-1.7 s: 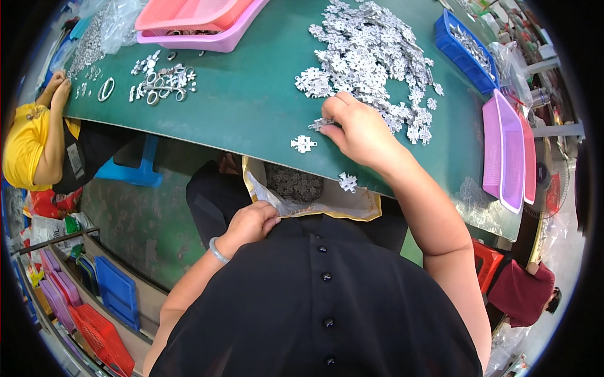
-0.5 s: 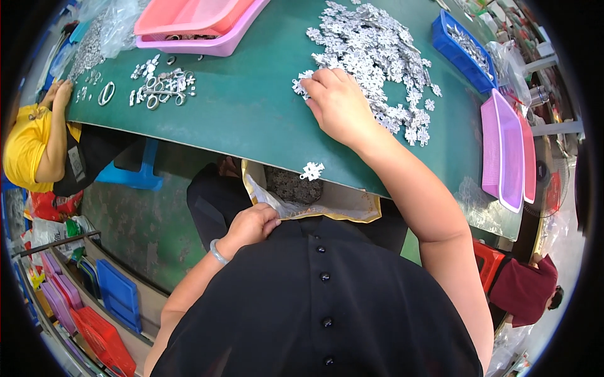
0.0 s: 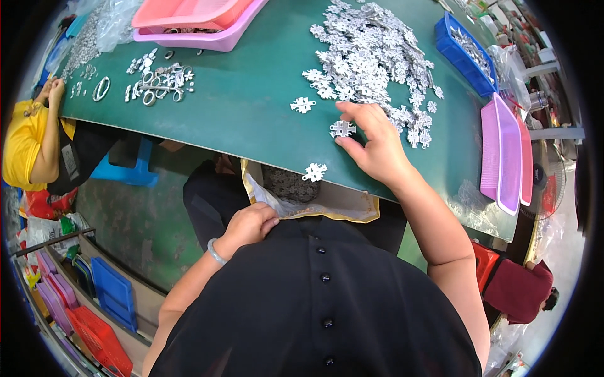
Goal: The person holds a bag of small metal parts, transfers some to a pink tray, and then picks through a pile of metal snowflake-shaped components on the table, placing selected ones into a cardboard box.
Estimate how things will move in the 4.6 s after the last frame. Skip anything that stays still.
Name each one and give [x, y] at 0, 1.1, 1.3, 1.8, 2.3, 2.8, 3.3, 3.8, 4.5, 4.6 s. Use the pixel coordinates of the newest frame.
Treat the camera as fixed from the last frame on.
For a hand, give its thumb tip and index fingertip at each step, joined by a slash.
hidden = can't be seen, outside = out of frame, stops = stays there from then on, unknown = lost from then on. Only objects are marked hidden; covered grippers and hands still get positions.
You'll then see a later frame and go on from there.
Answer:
yellow-edged woven bag of metal parts: [306, 195] [305, 195] [305, 195] [306, 195] [304, 194] [302, 194] [287, 196] [306, 196] stops
metal snowflake piece: [342, 129] [329, 146] [329, 146] [329, 146] [329, 146] hidden hidden hidden hidden hidden
metal snowflake piece: [302, 105] [302, 105] [302, 105] [302, 105] [302, 105] [308, 156] hidden hidden hidden hidden
metal snowflake piece: hidden [322, 103] [322, 115] [323, 126] [323, 126] hidden hidden hidden hidden hidden
metal snowflake piece: hidden [309, 76] [309, 76] [309, 76] [305, 90] hidden hidden hidden hidden hidden
right hand: [342, 140]/[338, 106] [332, 119]/[333, 109] [336, 128]/[331, 119] [332, 112]/[325, 97] [325, 94]/[315, 86] [310, 170]/[315, 151] [330, 193]/[336, 175] [366, 143]/[377, 119] [363, 150]/[372, 119] [348, 153]/[350, 121]

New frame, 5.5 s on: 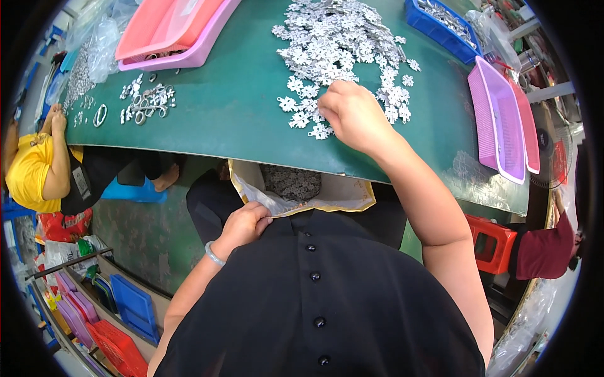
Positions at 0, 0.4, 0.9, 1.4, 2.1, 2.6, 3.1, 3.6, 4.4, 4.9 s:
metal snowflake piece: [299, 120] [285, 134] [282, 143] stops
metal snowflake piece: hidden hidden hidden [308, 136] [308, 136] [308, 136] [308, 136] [308, 136] [297, 144] [292, 158]
metal snowflake piece: [287, 104] [287, 104] [273, 117] [280, 117] stops
metal snowflake piece: hidden hidden [325, 148] [325, 148] [325, 148] [325, 148] [325, 148] [325, 148] [294, 165] hidden
metal snowflake piece: hidden hidden hidden [337, 131] [335, 132] [346, 157] [346, 157] [337, 160] hidden hidden
right hand: [325, 109]/[320, 103] [321, 141]/[304, 132] [286, 110]/[287, 111] [351, 150]/[341, 144] [349, 140]/[345, 134] [371, 143]/[363, 137] [365, 164]/[352, 153] [344, 165]/[337, 147] [299, 162]/[297, 133] [291, 147]/[290, 126]

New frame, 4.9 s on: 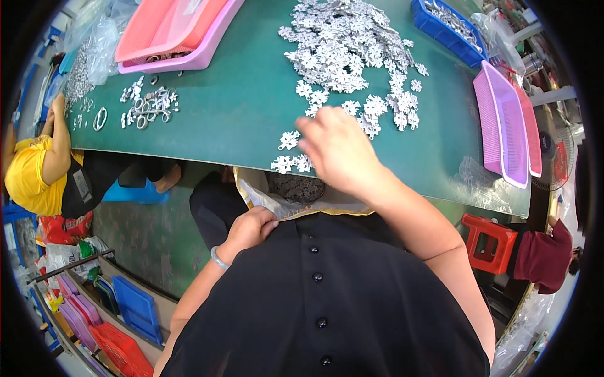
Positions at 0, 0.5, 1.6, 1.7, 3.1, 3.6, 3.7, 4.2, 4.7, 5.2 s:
metal snowflake piece: hidden hidden hidden hidden [354, 138] [354, 146] [354, 146] [348, 151] [350, 151] hidden
right hand: [300, 153]/[299, 132] [327, 131]/[315, 117] [376, 123]/[367, 105] [377, 124]/[370, 106] [347, 147]/[347, 126] [363, 159]/[364, 138] [371, 152]/[375, 131] [366, 155]/[368, 131] [369, 135]/[376, 108] [389, 123]/[394, 96]

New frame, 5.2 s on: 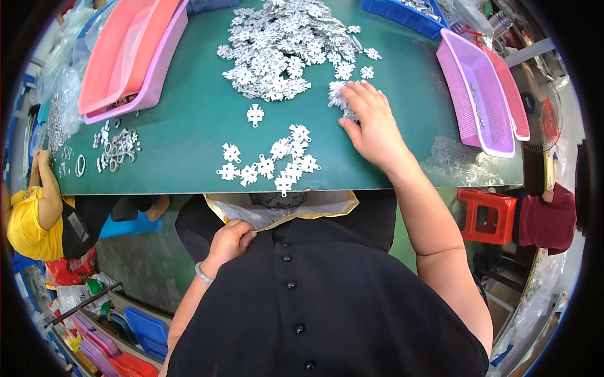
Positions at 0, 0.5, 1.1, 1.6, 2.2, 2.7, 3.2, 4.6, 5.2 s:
yellow-edged woven bag of metal parts: [280, 207] [280, 208] [279, 207] [279, 207] [280, 207] [280, 208] [279, 206] [278, 204] [263, 207]
metal snowflake piece: [350, 115] [341, 132] hidden hidden [340, 156] [340, 156] [340, 156] [340, 156] hidden
right hand: [344, 118]/[343, 90] [344, 136]/[333, 107] [320, 123]/[308, 110] [329, 132]/[332, 113] [335, 122]/[339, 110] [344, 115]/[330, 107] [358, 148]/[347, 130] [359, 163]/[365, 135] [289, 199]/[289, 153]

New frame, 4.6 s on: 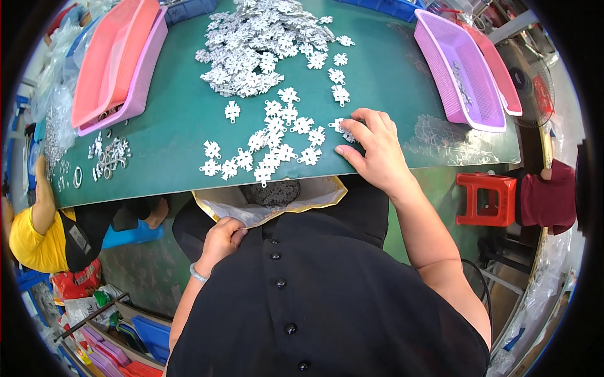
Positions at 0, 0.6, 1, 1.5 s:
yellow-edged woven bag of metal parts: [268, 199] [254, 203] [257, 202] [264, 198]
metal snowflake piece: [262, 174] [262, 174] [257, 190] hidden
metal snowflake piece: [232, 111] [232, 111] [232, 111] [209, 142]
metal snowflake piece: [289, 95] [289, 95] [270, 115] hidden
right hand: [341, 150]/[344, 121] [273, 190]/[268, 145] [261, 183]/[251, 144] [217, 167]/[206, 131]

